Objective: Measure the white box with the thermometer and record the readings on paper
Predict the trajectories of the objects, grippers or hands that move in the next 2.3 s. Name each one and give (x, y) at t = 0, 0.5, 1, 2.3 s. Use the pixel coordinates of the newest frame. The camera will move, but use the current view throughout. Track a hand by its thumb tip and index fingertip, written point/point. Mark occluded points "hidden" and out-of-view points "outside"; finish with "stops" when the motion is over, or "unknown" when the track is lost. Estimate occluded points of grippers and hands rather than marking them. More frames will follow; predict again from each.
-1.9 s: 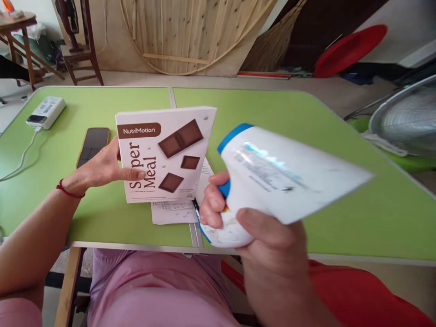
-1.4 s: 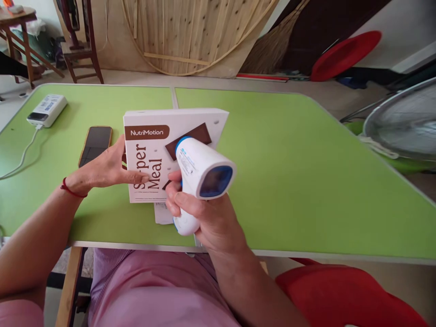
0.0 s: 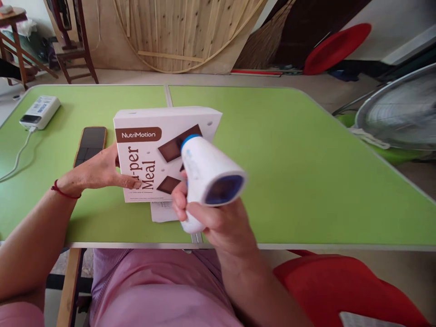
white NutriMotion box: (162, 154) (157, 128) (149, 125) (149, 125)
white and blue infrared thermometer: (206, 180) (213, 165) (224, 164) (224, 164)
black pen: (191, 194) (191, 194) (191, 194) (225, 207)
left hand: (144, 186)/(149, 162) (142, 160)/(130, 132) unknown
right hand: (180, 205)/(182, 184) (219, 172)/(205, 158) (192, 175)/(184, 186) (182, 199)/(188, 205)

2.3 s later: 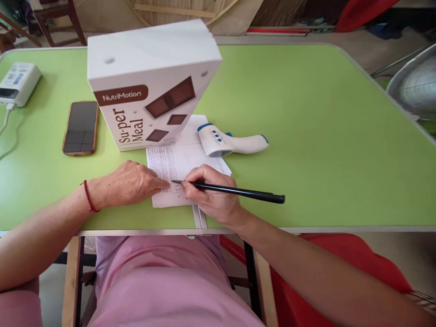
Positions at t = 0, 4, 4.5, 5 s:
black pen: (230, 191) (250, 190) (200, 165) (200, 165)
right hand: (182, 184)/(189, 189) (194, 177)/(202, 185) (203, 144)/(184, 141) (227, 152)/(218, 129)

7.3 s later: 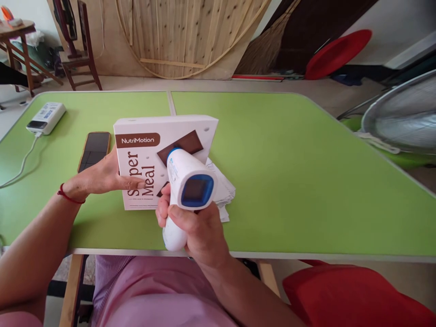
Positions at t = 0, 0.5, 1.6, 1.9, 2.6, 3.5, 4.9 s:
white NutriMotion box: (161, 160) (164, 163) (153, 132) (155, 131) (162, 130) stops
white and blue infrared thermometer: (185, 191) (236, 181) (228, 170) stops
black pen: hidden hidden (201, 191) (216, 183) (250, 205) (243, 214) (242, 215)
left hand: (153, 188)/(152, 174) (147, 197)/(159, 171) (143, 165)/(135, 155) unknown
right hand: (162, 210)/(174, 214) (199, 201)/(205, 191) (204, 190)/(188, 186) (209, 193)/(210, 182) (202, 194)/(205, 193) (193, 204)/(200, 213) (193, 204)/(200, 213)

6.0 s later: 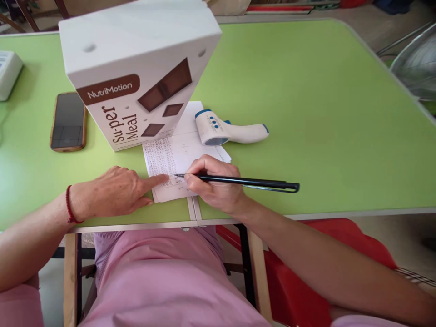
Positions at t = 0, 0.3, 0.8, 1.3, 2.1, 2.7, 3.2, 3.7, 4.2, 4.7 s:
white NutriMotion box: (139, 76) (139, 76) (139, 76) (139, 76) (139, 76) (139, 76) (139, 76) (134, 88) (153, 116) (154, 121)
white and blue infrared thermometer: (227, 131) (227, 131) (227, 131) (227, 131) (227, 131) (227, 131) (227, 131) (227, 131) (237, 111) hidden
black pen: (238, 182) (239, 182) (244, 179) (244, 180) (241, 180) (225, 192) (200, 181) (203, 188) stops
left hand: (144, 197)/(163, 177) (143, 197)/(162, 177) (143, 197)/(162, 177) (144, 197)/(163, 178) (143, 196)/(162, 177) (150, 193)/(159, 186) (114, 103)/(57, 31) (134, 138)/(108, 95) (135, 142)/(115, 101) (139, 147)/(127, 121)
right hand: (187, 173)/(191, 182) (186, 174)/(191, 183) (191, 172)/(195, 180) (189, 173)/(196, 182) (188, 173)/(193, 182) (194, 167)/(185, 170) (201, 160)/(180, 157) (230, 139)/(221, 113) (219, 138)/(234, 119) (184, 196)/(181, 174)

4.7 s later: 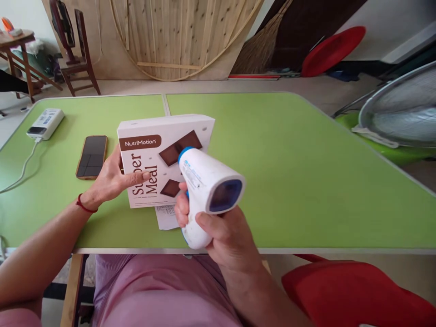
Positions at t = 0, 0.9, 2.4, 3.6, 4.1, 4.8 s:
white NutriMotion box: (163, 160) (165, 159) (156, 147) (122, 116) (122, 116) (159, 132)
white and blue infrared thermometer: (204, 191) (196, 184) (228, 159) (233, 170) stops
black pen: (201, 212) (201, 212) (201, 212) (225, 191) (173, 174) (179, 203)
stack of written paper sheets: (168, 217) (168, 217) (168, 217) (168, 217) (181, 203) (184, 237)
left hand: (152, 178)/(143, 158) (152, 177)/(146, 162) (144, 172)/(133, 140) (121, 141)/(99, 124) (123, 142)/(101, 124) (142, 156)/(135, 143)
right hand: (186, 214)/(184, 200) (171, 203)/(174, 199) (220, 175)/(217, 157) (191, 173)/(186, 177) (165, 176)/(165, 173) (170, 200)/(165, 197)

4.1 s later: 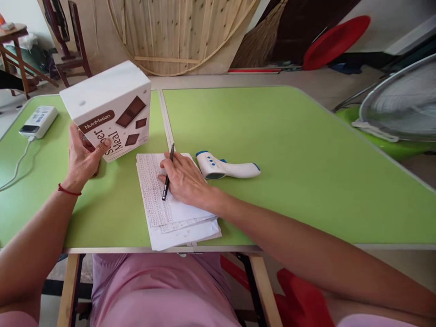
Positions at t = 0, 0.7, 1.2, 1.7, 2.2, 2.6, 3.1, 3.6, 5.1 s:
white NutriMotion box: (112, 114) (151, 130) stops
black pen: (168, 173) (173, 202) (178, 199) (186, 193) (232, 187) (205, 175) (207, 176) (202, 177) (199, 177)
stack of written paper sheets: (176, 202) (177, 236) (180, 236) (185, 235) stops
left hand: (116, 141)/(94, 122) (136, 155)/(129, 141) (125, 159)/(112, 169) (182, 239)/(182, 205) (186, 255)/(178, 195) (187, 258)/(178, 195) stops
right hand: (161, 174)/(161, 171) (165, 199)/(160, 195) (167, 205)/(163, 196) (168, 198)/(170, 189) (206, 181)/(187, 164) (170, 176)/(168, 173) (172, 175)/(174, 175) (170, 175)/(172, 180) (167, 176)/(170, 180)

